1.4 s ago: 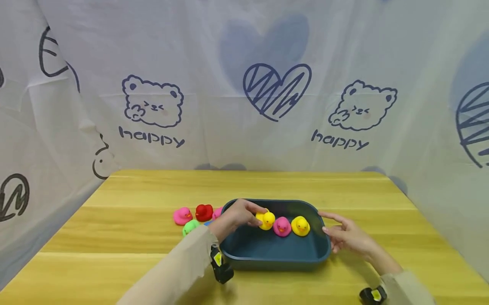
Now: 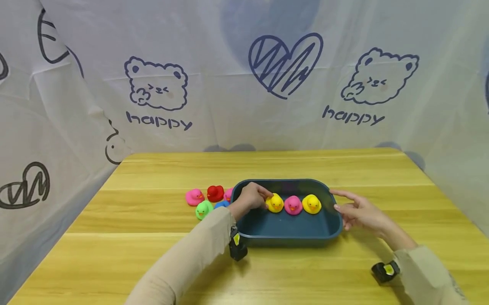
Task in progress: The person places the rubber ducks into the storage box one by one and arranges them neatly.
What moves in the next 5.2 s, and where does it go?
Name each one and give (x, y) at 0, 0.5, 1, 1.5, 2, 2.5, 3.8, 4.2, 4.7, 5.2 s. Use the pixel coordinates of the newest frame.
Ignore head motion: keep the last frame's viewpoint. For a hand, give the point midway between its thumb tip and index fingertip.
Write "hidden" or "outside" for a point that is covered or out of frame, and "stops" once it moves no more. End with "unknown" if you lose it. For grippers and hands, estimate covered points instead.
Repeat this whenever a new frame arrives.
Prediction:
left hand: (267, 200) (266, 200) (264, 194) (257, 188) (244, 185) (230, 183) (200, 200) (201, 204) stops

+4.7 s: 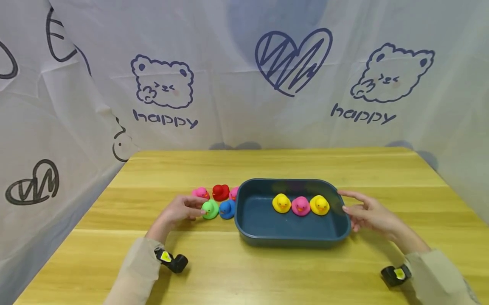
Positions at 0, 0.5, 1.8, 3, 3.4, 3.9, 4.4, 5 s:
green rubber duck: (210, 209) (208, 210) (218, 191) (248, 183) (259, 188) (265, 193) (267, 197) (267, 201)
left hand: (208, 205) (207, 204) (217, 190) (247, 183) (256, 186) (262, 191) (264, 194) (263, 198)

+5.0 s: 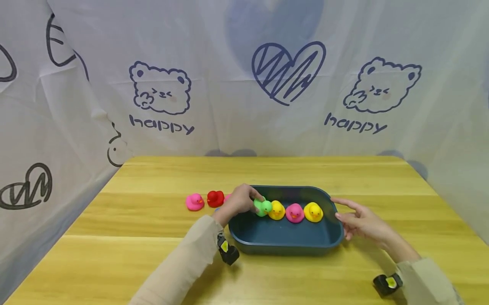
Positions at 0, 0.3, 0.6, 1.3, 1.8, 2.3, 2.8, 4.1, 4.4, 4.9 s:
left hand: (258, 204) (257, 204) (255, 202) (249, 194) (241, 190) (230, 191) (219, 196) (219, 209) stops

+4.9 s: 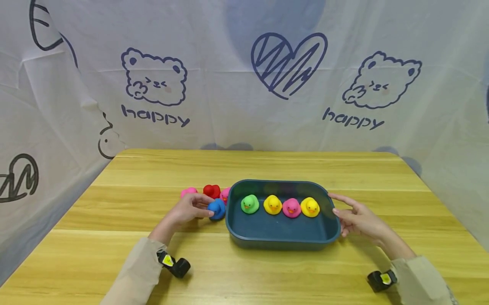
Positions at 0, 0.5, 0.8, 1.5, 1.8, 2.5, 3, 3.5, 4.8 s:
blue rubber duck: (217, 209) (215, 205) (216, 200) (225, 189) (242, 187) (271, 194) (286, 203) (299, 214) (300, 231)
left hand: (214, 205) (214, 202) (217, 199) (225, 189) (241, 188) (266, 192) (281, 199) (293, 210) (293, 224)

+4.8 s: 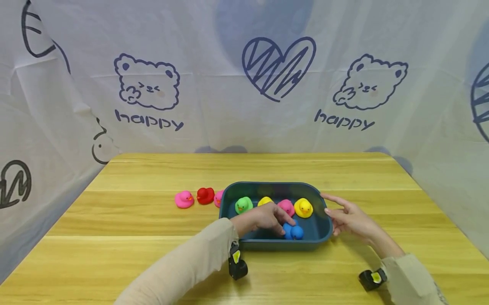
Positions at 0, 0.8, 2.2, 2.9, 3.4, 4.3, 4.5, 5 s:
blue rubber duck: (293, 231) (291, 233) (308, 235) stops
left hand: (286, 225) (281, 225) (287, 217) (272, 205) (257, 195) (218, 181) (210, 179) (195, 181)

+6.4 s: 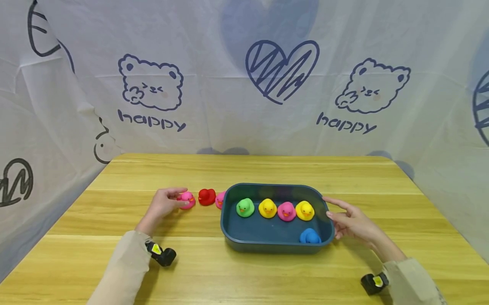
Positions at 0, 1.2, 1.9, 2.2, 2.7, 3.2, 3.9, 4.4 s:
pink rubber duck: (186, 200) (185, 197) (190, 188) (201, 187) (211, 186) (224, 186) (244, 193) (258, 203)
left hand: (190, 193) (188, 192) (196, 184) (204, 184) (211, 182) (223, 181) (240, 188) (253, 197)

